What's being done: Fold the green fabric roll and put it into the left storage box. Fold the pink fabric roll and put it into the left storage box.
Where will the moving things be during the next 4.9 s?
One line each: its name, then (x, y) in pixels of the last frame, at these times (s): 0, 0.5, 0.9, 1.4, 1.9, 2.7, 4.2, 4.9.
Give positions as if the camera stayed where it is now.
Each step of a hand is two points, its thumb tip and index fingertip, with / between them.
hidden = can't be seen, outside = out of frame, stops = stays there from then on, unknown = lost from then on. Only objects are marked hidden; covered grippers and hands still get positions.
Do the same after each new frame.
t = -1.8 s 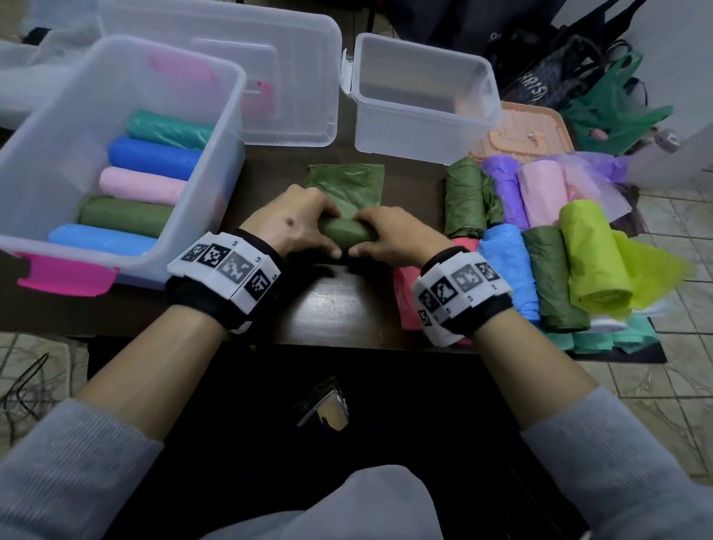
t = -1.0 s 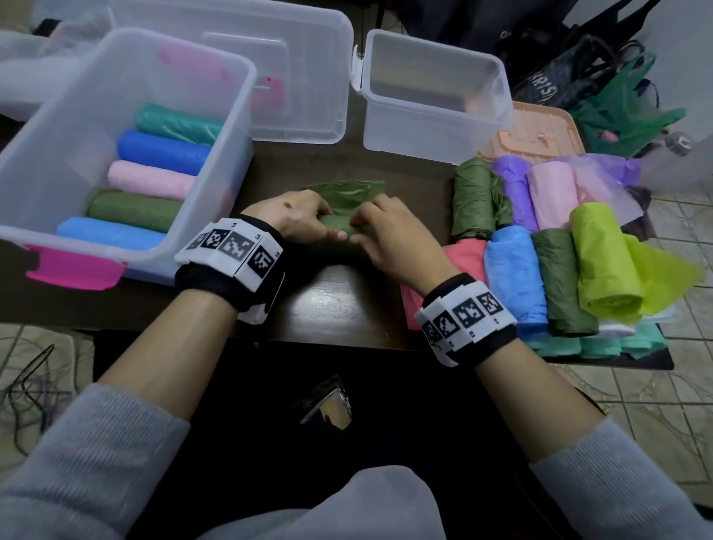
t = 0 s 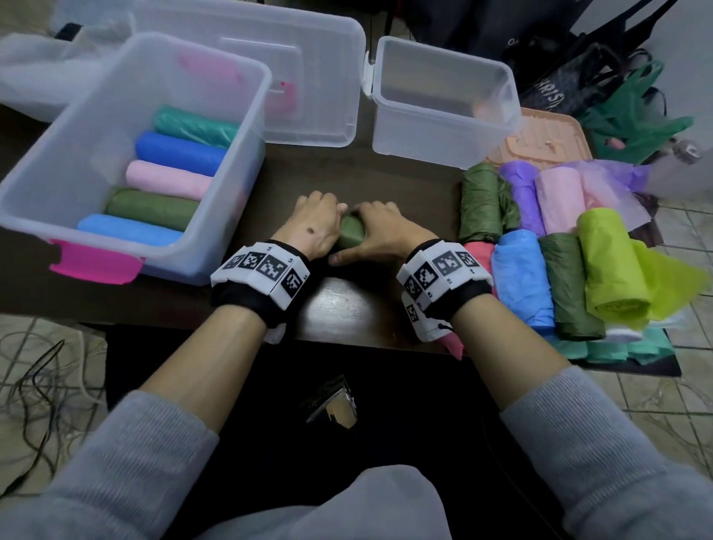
olive green fabric roll: (351, 230) (353, 229) (201, 102) (90, 202) (97, 211) (113, 218) stops
coral pink fabric roll: (474, 262) (474, 262) (474, 262) (474, 262) (474, 262) (474, 262) (474, 262) (441, 294)
left hand: (337, 200)/(329, 208) (348, 184)/(332, 170) (22, 28)/(41, 18) outside/(34, 193) outside/(20, 190) (391, 234)/(375, 207) (384, 268)/(364, 231) (383, 269)/(364, 231)
right hand: (329, 259)/(352, 213) (329, 239)/(345, 224) (185, 90)/(210, 110) (75, 216)/(119, 189) (101, 194)/(123, 192) (460, 273)/(477, 258) (456, 258)/(478, 234) (426, 257)/(460, 240)

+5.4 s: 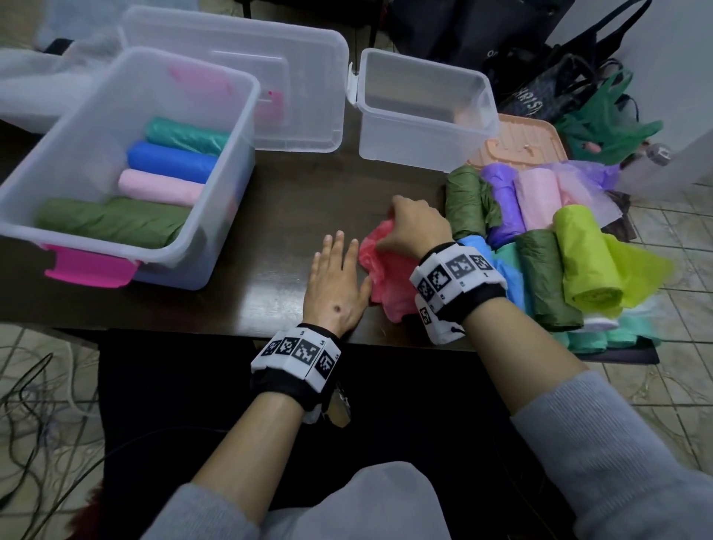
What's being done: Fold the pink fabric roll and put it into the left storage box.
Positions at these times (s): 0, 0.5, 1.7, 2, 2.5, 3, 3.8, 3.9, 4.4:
coral pink fabric roll: (389, 267) (389, 262) (342, 225) (342, 226) (351, 269) (352, 278) (345, 291) (344, 291) (341, 299)
left hand: (370, 270)/(352, 233) (342, 251)/(335, 219) (339, 204)/(340, 209) (340, 171)/(337, 178) (344, 143)/(333, 146) (363, 201)/(358, 186) (369, 249)/(367, 202) stops
right hand: (377, 238)/(392, 216) (398, 243)/(416, 250) (352, 252)/(345, 222) (358, 280)/(347, 242) (358, 308)/(340, 281) (354, 314)/(334, 281) (342, 327)/(327, 295) (341, 327)/(327, 297) (335, 332)/(325, 301)

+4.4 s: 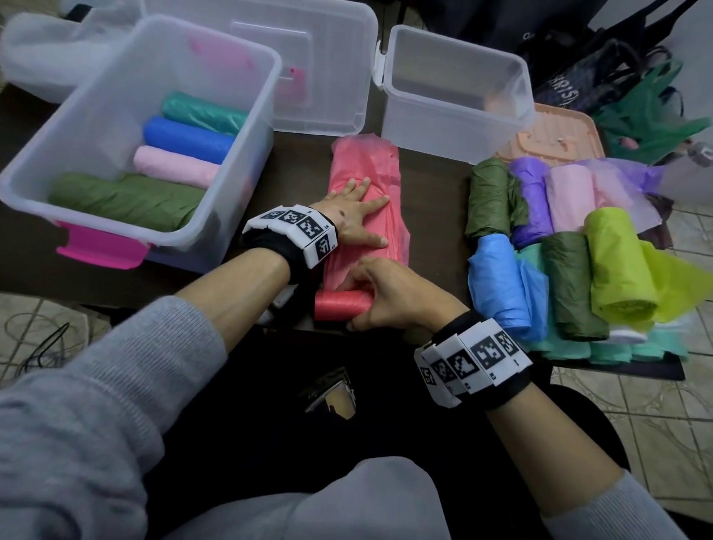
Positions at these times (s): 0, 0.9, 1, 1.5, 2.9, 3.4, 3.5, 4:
coral pink fabric roll: (354, 295) (363, 282) (363, 281) (362, 272) (360, 235) (365, 261) (365, 259) (359, 250)
left hand: (387, 242)/(386, 193) (347, 253)/(360, 244) (348, 252)/(360, 247) (359, 306)/(359, 256) (365, 236)/(366, 217) (359, 264)/(361, 244) (361, 261)/(363, 246) (364, 245)/(363, 231)
right hand: (345, 326)/(337, 294) (349, 294)/(348, 264) (349, 293)/(354, 257) (380, 297)/(367, 256) (387, 244)/(378, 228) (372, 264)/(374, 260) (375, 263)/(376, 262) (360, 278)/(375, 244)

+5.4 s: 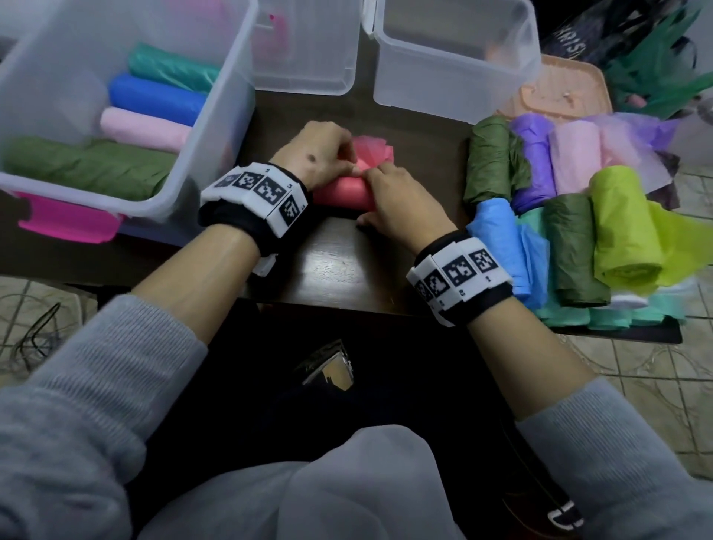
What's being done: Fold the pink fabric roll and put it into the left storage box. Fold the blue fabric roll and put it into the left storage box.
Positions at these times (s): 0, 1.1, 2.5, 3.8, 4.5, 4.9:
coral pink fabric roll: (350, 189) (349, 197) (122, 115) (122, 138) stops
light blue fabric roll: (507, 247) (507, 247) (507, 247) (507, 247) (507, 247) (459, 242)
left hand: (357, 168)/(353, 163) (349, 187)/(351, 175) outside outside (387, 226)/(360, 188) (388, 238)/(361, 197)
right hand: (357, 218)/(363, 172) (329, 223)/(347, 192) (86, 141)/(117, 103) (4, 83)/(53, 24) (471, 206)/(514, 188) (446, 238)/(482, 221)

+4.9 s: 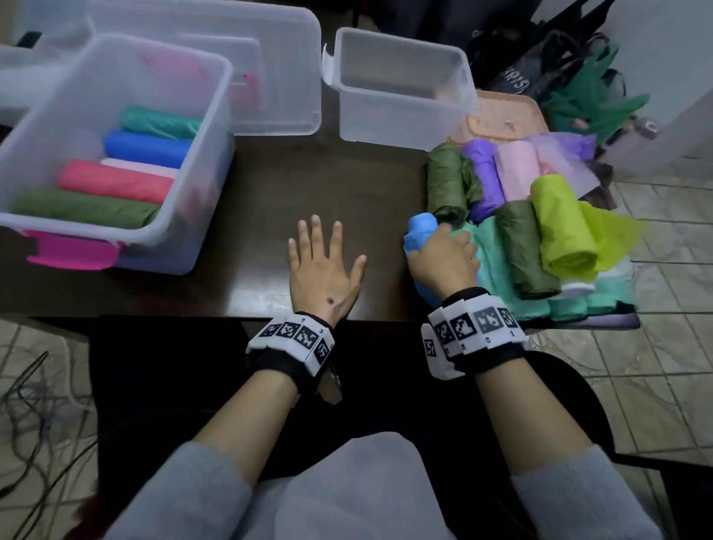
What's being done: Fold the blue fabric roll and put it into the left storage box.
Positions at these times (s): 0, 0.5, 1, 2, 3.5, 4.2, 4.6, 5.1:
light blue fabric roll: (424, 251) (358, 200) (347, 209) (329, 257) (335, 285) (325, 288) (328, 293) (332, 284)
left hand: (361, 253)/(335, 219) (311, 262)/(295, 213) (308, 187)/(304, 187) (351, 146)/(350, 132) (327, 156)/(313, 147) (356, 220)/(354, 184) (356, 222)/(354, 183) (355, 211)/(353, 180)
right hand: (414, 249)/(444, 232) (351, 211)/(342, 179) (365, 194)/(364, 193) (334, 282)/(333, 236) (346, 290)/(316, 274) (337, 294)/(321, 266) (335, 305)/(319, 279) (330, 303)/(330, 261)

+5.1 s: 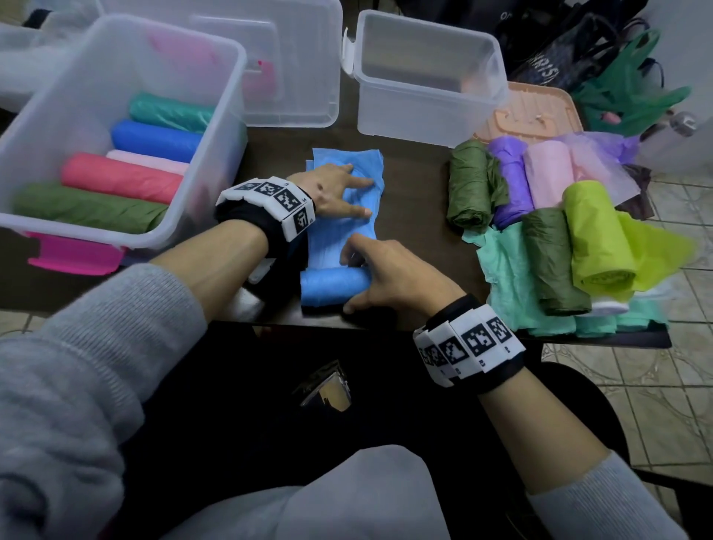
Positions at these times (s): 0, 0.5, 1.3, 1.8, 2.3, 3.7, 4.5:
light blue fabric roll: (343, 285) (344, 264) (350, 245) (348, 253) (360, 239) (358, 240) (360, 230)
left hand: (372, 212)/(370, 178) (351, 206)/(350, 214) (329, 272)/(336, 231) (343, 264)/(343, 242) (346, 246)/(353, 214) (352, 247)/(356, 226) (351, 219)/(359, 200)
right hand: (342, 312)/(343, 266) (337, 266)/(344, 241) (380, 231)/(362, 216) (376, 257)/(362, 234) (368, 243)/(366, 225) (353, 245)/(365, 233) (358, 232)/(367, 216)

